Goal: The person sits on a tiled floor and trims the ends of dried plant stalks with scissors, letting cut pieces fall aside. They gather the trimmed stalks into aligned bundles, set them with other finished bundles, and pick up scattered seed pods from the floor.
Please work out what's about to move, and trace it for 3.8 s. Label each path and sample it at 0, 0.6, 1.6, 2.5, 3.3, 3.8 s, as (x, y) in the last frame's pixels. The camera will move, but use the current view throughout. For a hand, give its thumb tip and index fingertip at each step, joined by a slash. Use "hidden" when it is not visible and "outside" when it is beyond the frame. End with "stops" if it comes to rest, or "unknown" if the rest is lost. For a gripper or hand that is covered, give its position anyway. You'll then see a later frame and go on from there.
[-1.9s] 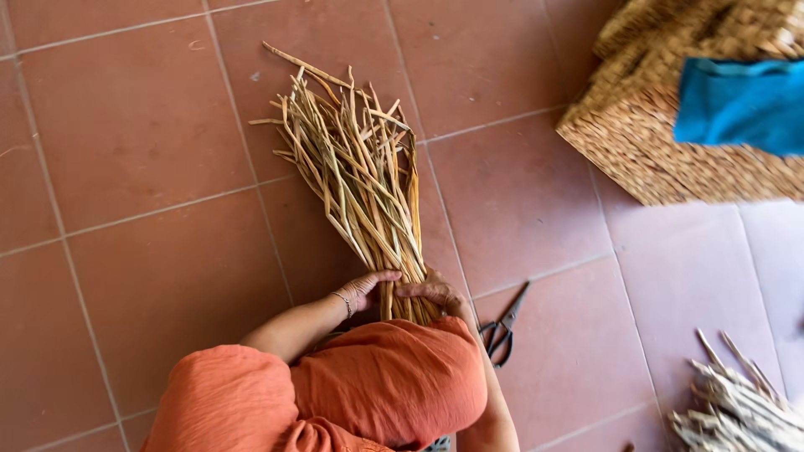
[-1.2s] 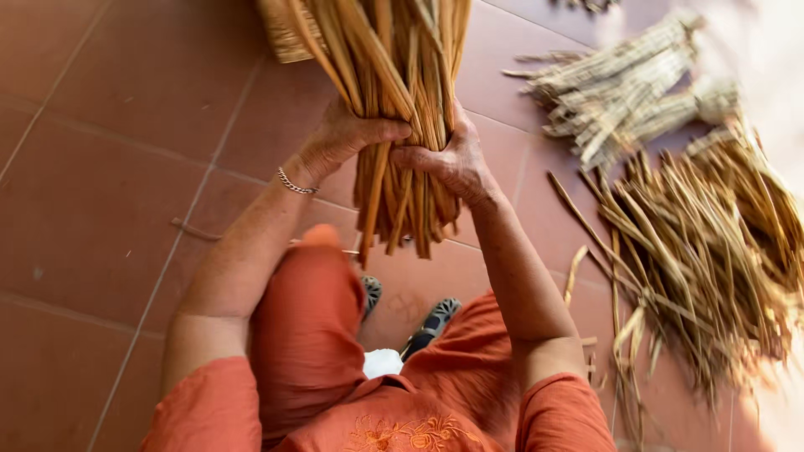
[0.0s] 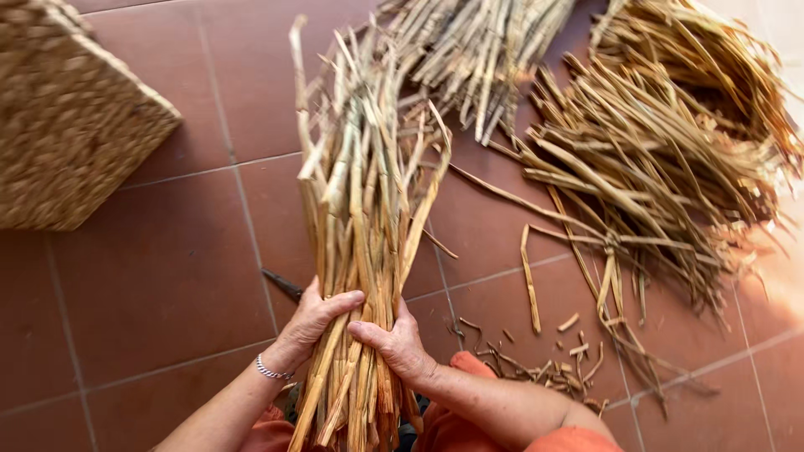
loose bunch of dried stalks: (362, 245) (363, 363) (355, 222) outside outside outside
left hand: (357, 294)/(351, 272) (354, 398)/(356, 379) (363, 281)/(371, 264) outside outside outside
right hand: (356, 324)/(370, 287) (352, 444)/(359, 398) (367, 346)/(408, 261) outside outside outside

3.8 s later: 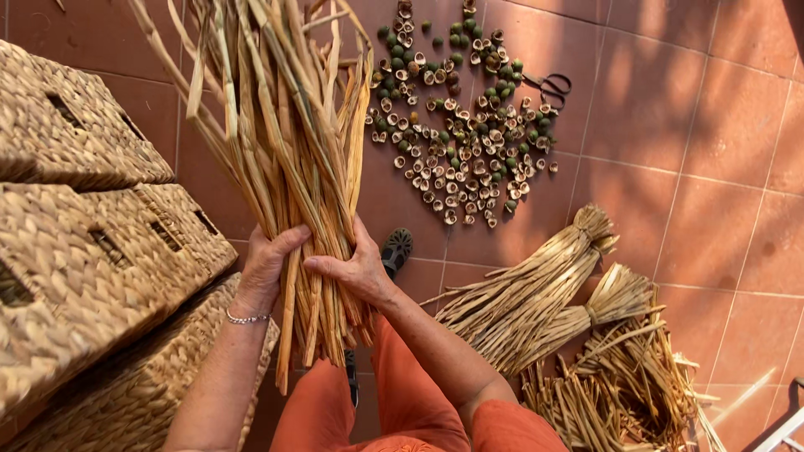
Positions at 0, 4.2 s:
loose bunch of dried stalks: (289, 151) (266, 1)
dark iron scissors with large loop handles: (545, 85) (538, 113)
pile of green seed pods and husks: (462, 126) (437, 142)
left hand: (304, 231)/(301, 203) (384, 98)/(409, 56)
right hand: (310, 263)/(328, 208) (524, 105)/(545, 90)

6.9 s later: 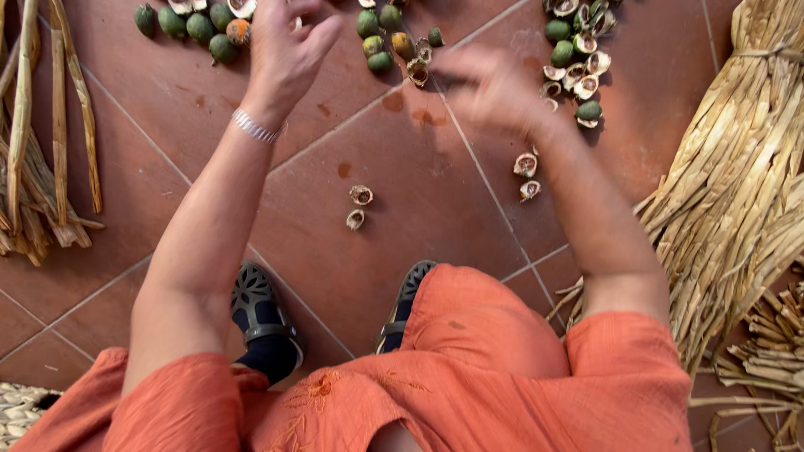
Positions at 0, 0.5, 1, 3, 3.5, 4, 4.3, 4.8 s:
dark iron scissors with large loop handles: (450, 79) (392, 120) outside outside outside outside outside (534, 233)
pile of green seed pods and husks: (402, 38) (391, 22) outside outside outside outside outside (570, 82)
left hand: (348, 18)/outside (263, 110)/(184, 52) (292, 94)/(185, 39) (166, 46)/(113, 11) (168, 47)/(115, 12) (158, 33)/(114, 2) (159, 24)/outside (311, 81)/(312, 51)
right hand: (444, 94)/(430, 59) (409, 150)/(388, 119) outside outside outside unknown

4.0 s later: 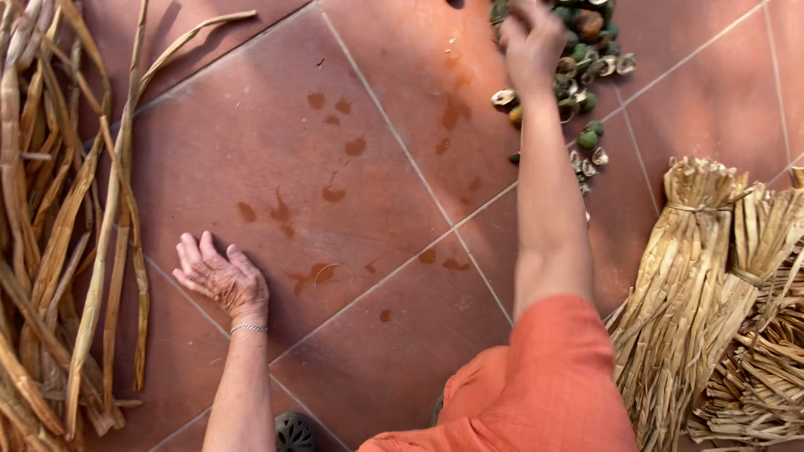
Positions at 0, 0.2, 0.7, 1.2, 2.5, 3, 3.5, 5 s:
dark iron scissors with large loop handles: (483, 149) (525, 170) (549, 354) (533, 315) hidden (522, 225) (483, 27) hidden
pile of green seed pods and husks: (551, 71) (566, 89) (561, 231) (561, 231) hidden (549, 89) (523, 48) (481, 15)
left hand: (230, 230)/(193, 211) (234, 225)/(195, 207) (365, 256)/(371, 238) (510, 352)/(522, 324) unknown

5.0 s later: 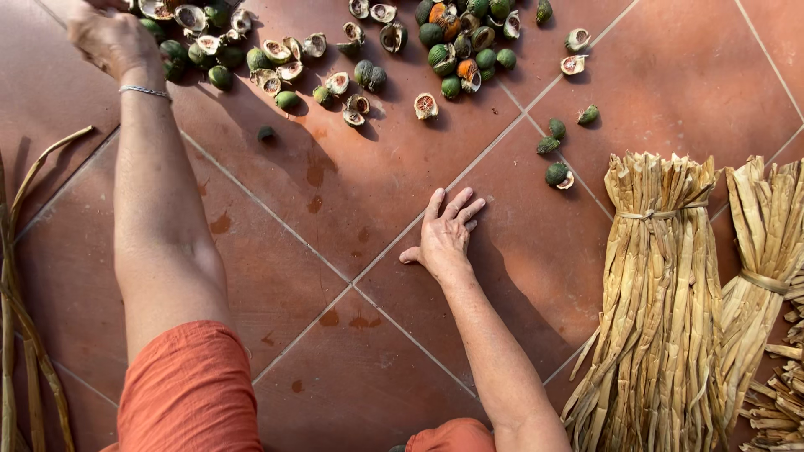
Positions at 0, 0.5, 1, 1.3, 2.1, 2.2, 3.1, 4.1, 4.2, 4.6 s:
tied bundles of dried stalks: (653, 320) (653, 320) (653, 320) (653, 320) (653, 320) (653, 320) (653, 320) (616, 312) (615, 314) (517, 224)
dark iron scissors with large loop handles: hidden hidden hidden (502, 117) (373, 89) (362, 111) (339, 281) (444, 421) (441, 420) (423, 427)
pile of green seed pods and husks: (345, 53) (342, 53) (337, 54) (335, 54) (307, 39) outside stops
right hand: (398, 260)/(444, 185) (396, 259)/(444, 181) (395, 260)/(442, 180) (396, 260)/(446, 180) (397, 259)/(444, 181) (398, 259)/(445, 181) (412, 257)/(453, 196) (607, 338)/(683, 330) (610, 341)/(689, 335) (496, 302)/(487, 302)

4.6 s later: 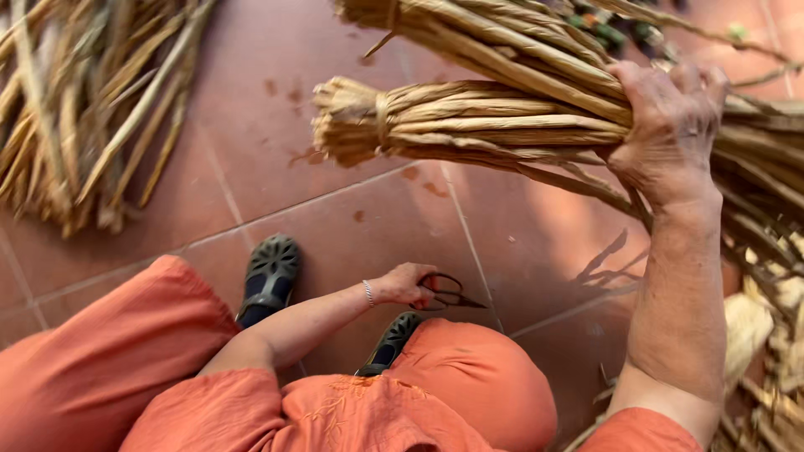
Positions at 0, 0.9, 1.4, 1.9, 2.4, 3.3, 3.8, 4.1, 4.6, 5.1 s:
loose bunch of dried stalks: (82, 88) (82, 88) (82, 88) (125, 86) (159, 85) (191, 97) (181, 90) (179, 93) (147, 76) (146, 56)
tied bundles of dried stalks: (616, 113) (287, 77) (287, 77) (287, 77) (287, 77) (249, 64) (221, 61) stops
dark iron scissors with large loop handles: (446, 295) (408, 209) (401, 208) (395, 213) (403, 204) (403, 204) (403, 204) (403, 204) hidden hidden
left hand: (433, 295)/(436, 288) (404, 223)/(399, 217) (285, 129)/(282, 110) unknown
right hand: (605, 120)/(617, 88) (439, 103)/(440, 73) (370, 161)/(365, 135) (398, 218)/(394, 198) (224, 178)/(212, 162) (200, 182)/(192, 157) (196, 144)/(186, 136) (210, 166)/(204, 107) (222, 170)/(201, 103) (219, 174)/(204, 101)

